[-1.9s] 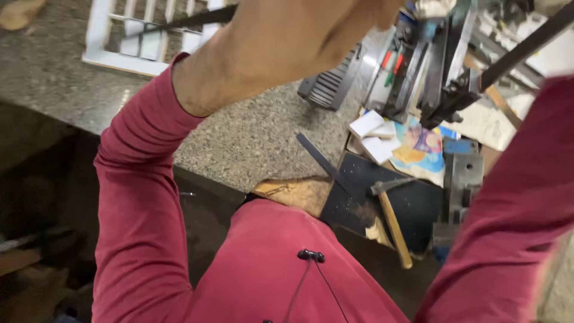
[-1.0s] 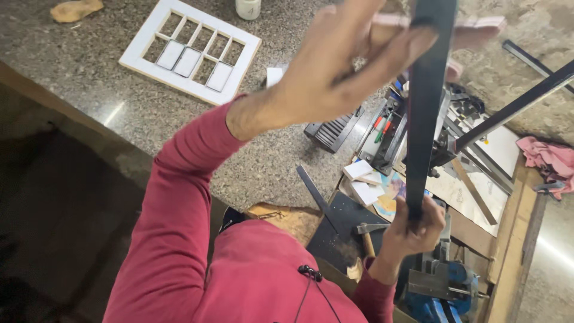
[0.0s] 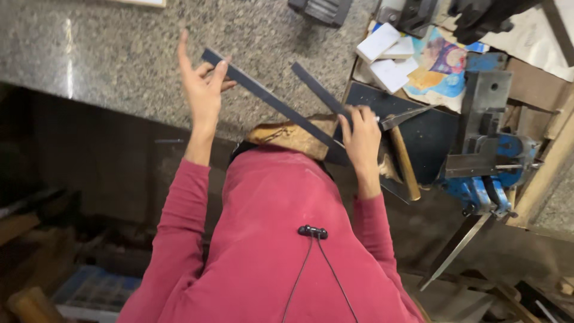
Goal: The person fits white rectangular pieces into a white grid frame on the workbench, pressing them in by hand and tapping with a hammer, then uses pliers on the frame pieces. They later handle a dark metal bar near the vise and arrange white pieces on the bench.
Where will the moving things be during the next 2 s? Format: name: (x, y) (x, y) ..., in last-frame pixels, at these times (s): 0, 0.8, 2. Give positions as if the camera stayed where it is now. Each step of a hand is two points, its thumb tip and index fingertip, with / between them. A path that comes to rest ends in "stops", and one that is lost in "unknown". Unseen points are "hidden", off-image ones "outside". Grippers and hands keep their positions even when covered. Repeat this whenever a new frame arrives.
long dark metal strip: (300, 121) (315, 126) (316, 131)
short dark metal strip: (321, 93) (272, 78) (280, 95)
left hand: (222, 63)/(181, 33) (240, 64)/(218, 35) (232, 70)/(202, 41)
right hand: (341, 119)/(346, 112) (290, 108)/(296, 89) (326, 142)/(337, 127)

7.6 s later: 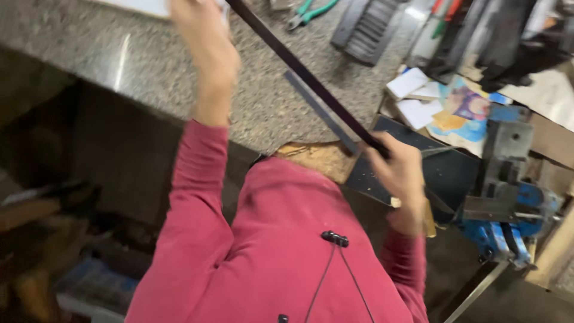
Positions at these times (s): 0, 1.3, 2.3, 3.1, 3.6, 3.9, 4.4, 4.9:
long dark metal strip: (332, 100) (345, 155) (359, 159) (381, 169) (371, 169) (373, 173) (365, 172) (363, 176)
short dark metal strip: (320, 111) (323, 96) (292, 137) (313, 129) (330, 149) (334, 151) (324, 148) (322, 153)
left hand: outside (270, 118)/(257, 104) (269, 111)/(252, 96) (265, 112)/(255, 98) (269, 140)/(256, 120) (263, 150)/(236, 123) (253, 148)/(231, 125) (249, 151)/(225, 132)
right hand: (366, 147)/(371, 144) (345, 118)/(348, 111) (318, 155)/(327, 131) (357, 159)/(366, 144) (390, 176)/(409, 165) (401, 177)/(425, 165) stops

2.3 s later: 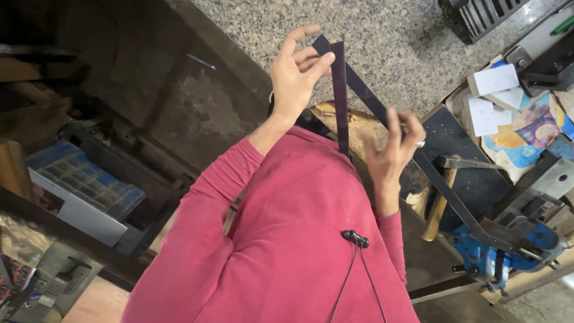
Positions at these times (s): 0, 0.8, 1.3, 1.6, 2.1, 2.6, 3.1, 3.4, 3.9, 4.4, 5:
long dark metal strip: (413, 154) (432, 175) (439, 181) (451, 193) (446, 191) (442, 195) (445, 199) (446, 197) (450, 195) (453, 196) (452, 168)
short dark metal strip: (341, 99) (372, 99) (402, 140) (421, 154) (415, 148) (412, 155) (417, 160) (417, 159) (423, 153) (424, 150) (418, 107)
left hand: (330, 59)/(317, 31) (330, 59)/(324, 36) (345, 109)/(343, 79) (351, 131)/(339, 85) (342, 125)/(332, 86) (339, 130)/(326, 96) (348, 141)/(339, 105) (347, 139)/(339, 102) (356, 136)/(339, 86) (357, 127)/(339, 78) (361, 53)/outside
right hand: (360, 129)/(388, 108) (399, 147)/(418, 136) (435, 182)/(463, 180) (452, 191)/(485, 189) (454, 193)/(485, 190) (453, 195)/(483, 193) (453, 199)/(485, 194) (455, 198)/(486, 192) (458, 196)/(489, 191) (460, 195)/(491, 192) (448, 176)/(477, 173)

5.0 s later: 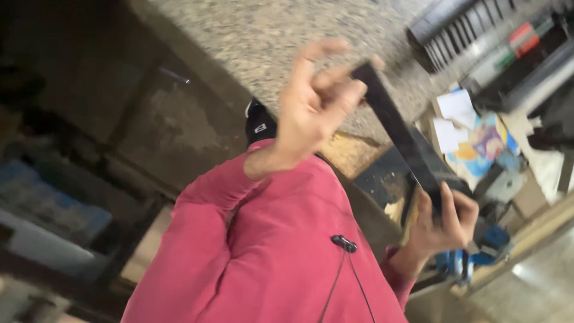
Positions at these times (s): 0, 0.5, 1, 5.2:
long dark metal strip: (429, 184) (433, 186) (454, 161) hidden
short dark metal strip: (399, 133) (384, 118) (409, 87) hidden
left hand: (356, 90)/(339, 45) (405, 170)/(435, 160) (416, 126)/(434, 115) unknown
right hand: (421, 188)/(445, 186) (410, 182)/(435, 176) (421, 142)/(457, 130) outside

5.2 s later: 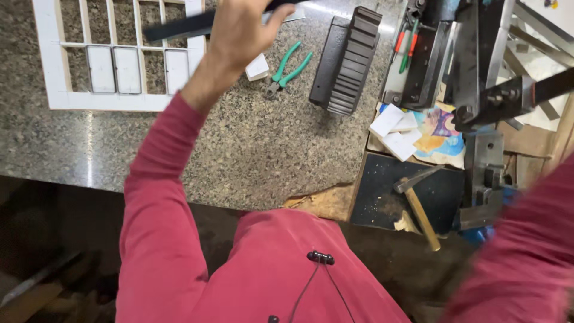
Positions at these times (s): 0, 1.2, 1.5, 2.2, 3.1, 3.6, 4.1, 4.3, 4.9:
short dark metal strip: hidden (310, 190) (315, 189) (322, 198) stops
wooden-handled hammer: (418, 208) (418, 208) (418, 208) (405, 219) (360, 179) (352, 172) (351, 172) (349, 172) (345, 169)
right hand: (472, 16)/outside (372, 181)/(371, 170) (415, 180)/(421, 165) (401, 225)/(402, 202) (363, 198)/(369, 174) (358, 193)/(361, 169) (355, 192)/(359, 169) (353, 192)/(357, 171) (351, 188)/(352, 166)

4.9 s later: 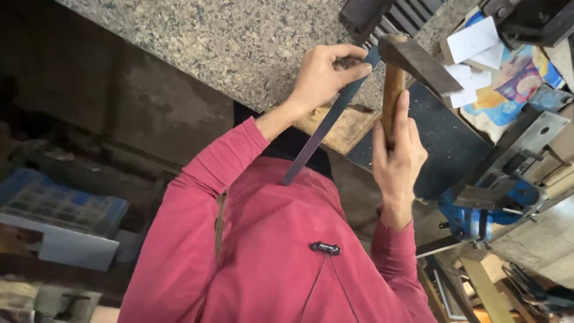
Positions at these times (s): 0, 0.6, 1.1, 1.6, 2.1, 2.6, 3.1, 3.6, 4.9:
short dark metal strip: (331, 118) (331, 117) (339, 116) (387, 111) (363, 148) (355, 143) (313, 111) (329, 113) (326, 120)
wooden-handled hammer: (393, 88) (395, 95) (415, 159) (422, 164) (422, 164) (422, 164) (413, 158) (407, 141) (388, 88)
left hand: (366, 70)/(363, 56) (369, 69)/(365, 56) (377, 64)/(375, 50) (369, 46)/(358, 44) (280, 132)/(286, 131) (366, 145)/(378, 122) (360, 73)/(358, 69) (363, 62)/(361, 61) (368, 62)/(365, 57)
right hand: (379, 118)/(404, 88) (383, 126)/(412, 96) (407, 160)/(430, 147) (412, 170)/(410, 165) (441, 166)/(441, 157) (408, 148)/(404, 140) (396, 160)/(425, 150) (388, 162)/(421, 142) (379, 121)/(404, 91)

